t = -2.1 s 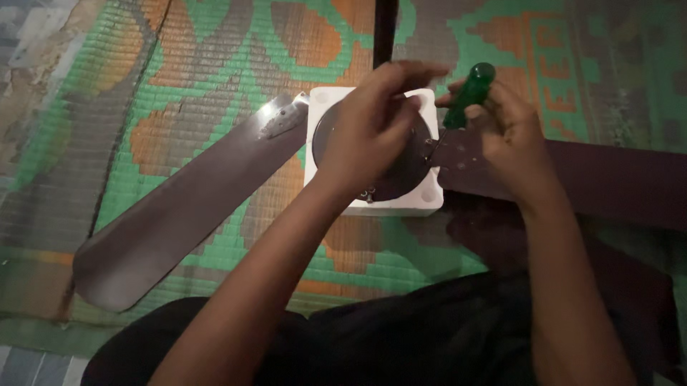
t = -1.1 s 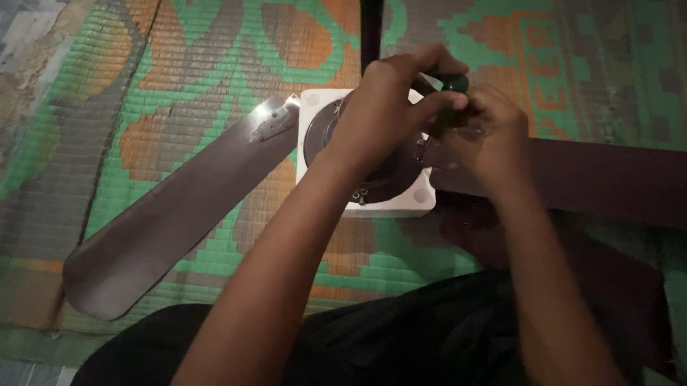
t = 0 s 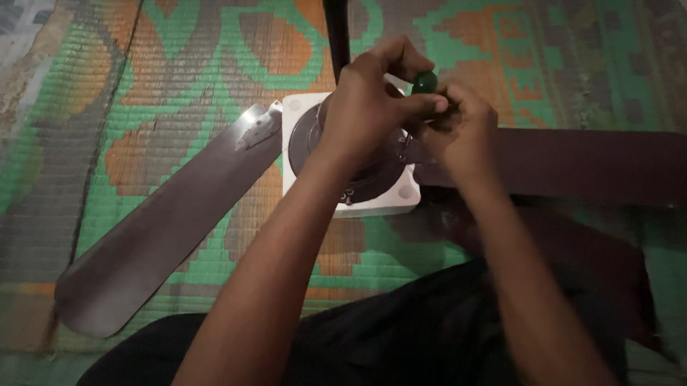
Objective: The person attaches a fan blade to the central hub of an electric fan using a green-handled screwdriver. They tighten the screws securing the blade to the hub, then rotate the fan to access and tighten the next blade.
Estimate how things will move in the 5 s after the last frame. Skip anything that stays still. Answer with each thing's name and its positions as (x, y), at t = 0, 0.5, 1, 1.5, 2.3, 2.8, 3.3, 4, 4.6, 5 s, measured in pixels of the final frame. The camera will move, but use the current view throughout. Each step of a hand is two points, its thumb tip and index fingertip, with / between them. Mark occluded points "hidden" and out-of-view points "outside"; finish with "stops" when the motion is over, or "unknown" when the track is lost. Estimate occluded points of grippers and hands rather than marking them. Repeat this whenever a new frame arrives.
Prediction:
left hand: (444, 102)/(422, 70) (438, 102)/(447, 80) (447, 102)/(432, 74) (435, 105)/(424, 73) (431, 100)/(433, 75) (438, 91)/(427, 72) (422, 102)/(431, 70) (432, 98)/(426, 67) (430, 97)/(437, 57) (433, 107)/(419, 78)
right hand: (411, 120)/(422, 104) (417, 124)/(411, 99) (414, 120)/(425, 90) (430, 132)/(414, 83) (408, 118)/(436, 58) (415, 121)/(415, 100) (408, 133)/(412, 99) (410, 118)/(415, 82) (409, 108)/(429, 69) (411, 120)/(430, 79)

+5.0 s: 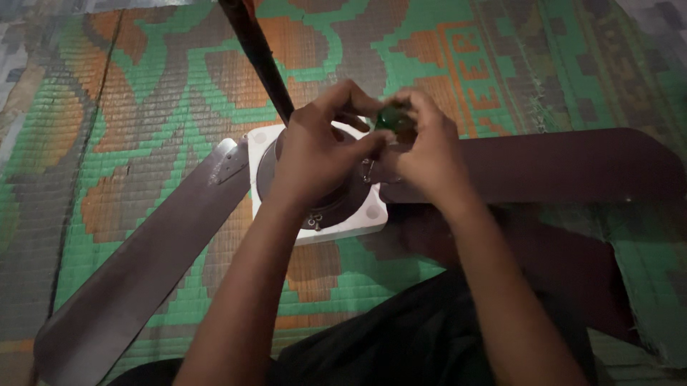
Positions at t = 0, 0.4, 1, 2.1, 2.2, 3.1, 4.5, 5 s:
left hand: (388, 136)/(372, 109) (396, 140)/(378, 114) (384, 133)/(370, 103) (378, 128)/(377, 88) (383, 131)/(386, 89) (390, 135)/(367, 105) (389, 131)/(386, 104) (396, 136)/(391, 102)
right hand: (373, 147)/(387, 106) (383, 166)/(372, 122) (380, 151)/(378, 129) (383, 143)/(377, 96) (386, 143)/(376, 98) (373, 150)/(377, 106) (374, 158)/(376, 109) (375, 164)/(374, 120)

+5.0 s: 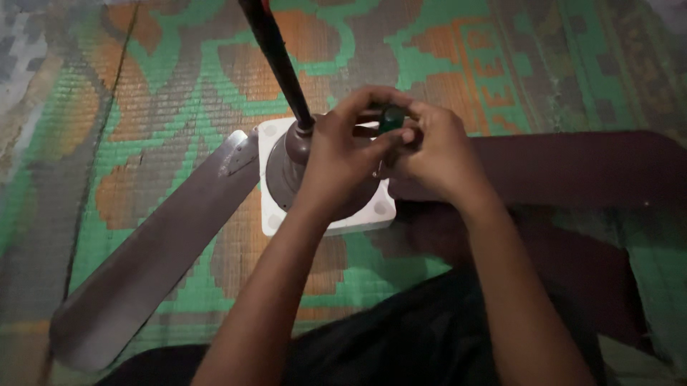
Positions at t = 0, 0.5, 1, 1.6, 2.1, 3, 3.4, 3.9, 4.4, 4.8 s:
green-handled screwdriver: (389, 130) (390, 125) (398, 128) (390, 127) (384, 122) (373, 115) (367, 114) (362, 112) stops
left hand: (410, 133)/(405, 98) (409, 133)/(402, 99) (411, 133)/(398, 104) (401, 133)/(395, 97) (394, 124)/(386, 87) (385, 119)/(370, 79) (381, 119)/(366, 79) (376, 115)/(359, 75) (374, 116)/(355, 75) (373, 114)/(353, 73)
right hand: (387, 161)/(386, 116) (385, 150)/(395, 113) (387, 152)/(394, 111) (388, 164)/(385, 116) (388, 163)/(382, 140) (376, 179)/(376, 169) (376, 177)/(376, 165) (369, 186)/(369, 174) (373, 178)/(372, 167) (384, 164)/(386, 150)

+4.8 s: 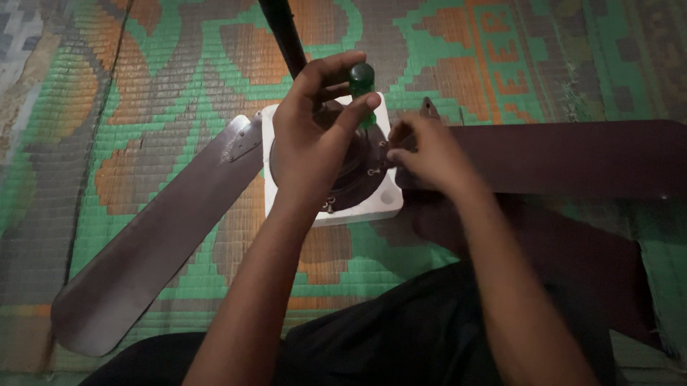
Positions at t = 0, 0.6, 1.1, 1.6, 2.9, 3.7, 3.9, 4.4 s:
green-handled screwdriver: (364, 99) (392, 97) (389, 98) (393, 95) (395, 97) (394, 91) (400, 90) (398, 96)
left hand: (378, 102)/(358, 58) (401, 97)/(392, 58) (397, 99)/(388, 67) (413, 97)/(386, 77) (408, 107)/(405, 73) (417, 83)/(384, 71) (418, 90)/(389, 71) (417, 99)/(410, 63)
right hand: (387, 156)/(390, 141) (387, 123)/(389, 101) (382, 122)/(385, 102) (386, 108)/(397, 102) (388, 109)/(398, 72) (381, 109)/(391, 66) stops

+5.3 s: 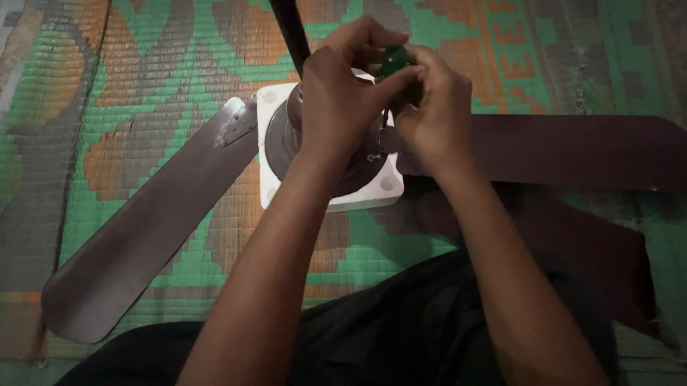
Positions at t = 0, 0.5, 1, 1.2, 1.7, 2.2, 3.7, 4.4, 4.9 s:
left hand: (420, 70)/(395, 42) (409, 77)/(392, 46) (412, 70)/(375, 47) (413, 68)/(383, 43) (406, 76)/(410, 45) (426, 62)/(405, 35) (416, 84)/(384, 58) (419, 84)/(386, 58) (401, 104)/(400, 63)
right hand: (391, 92)/(398, 51) (388, 96)/(391, 62) (382, 83)/(402, 71) (383, 84)/(399, 74) (382, 101)/(388, 74) (390, 90)/(400, 70) (386, 105)/(403, 55) (393, 111)/(379, 62) (389, 117)/(382, 57)

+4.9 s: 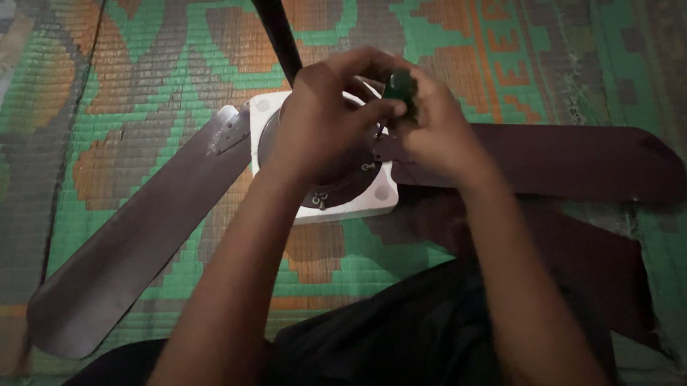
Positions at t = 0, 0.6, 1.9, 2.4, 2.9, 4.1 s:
green-handled screwdriver: (395, 95) (378, 85) (388, 91) (395, 94) (399, 97) (395, 85)
left hand: (395, 112)/(395, 72) (398, 98)/(391, 55) (412, 95)/(375, 59) (399, 104)/(397, 67) (416, 104)/(393, 74) (394, 94)/(410, 43)
right hand: (384, 124)/(376, 64) (379, 113)/(386, 59) (383, 113)/(390, 77) (390, 125)/(384, 76) (396, 111)/(398, 105) (390, 103)/(384, 89)

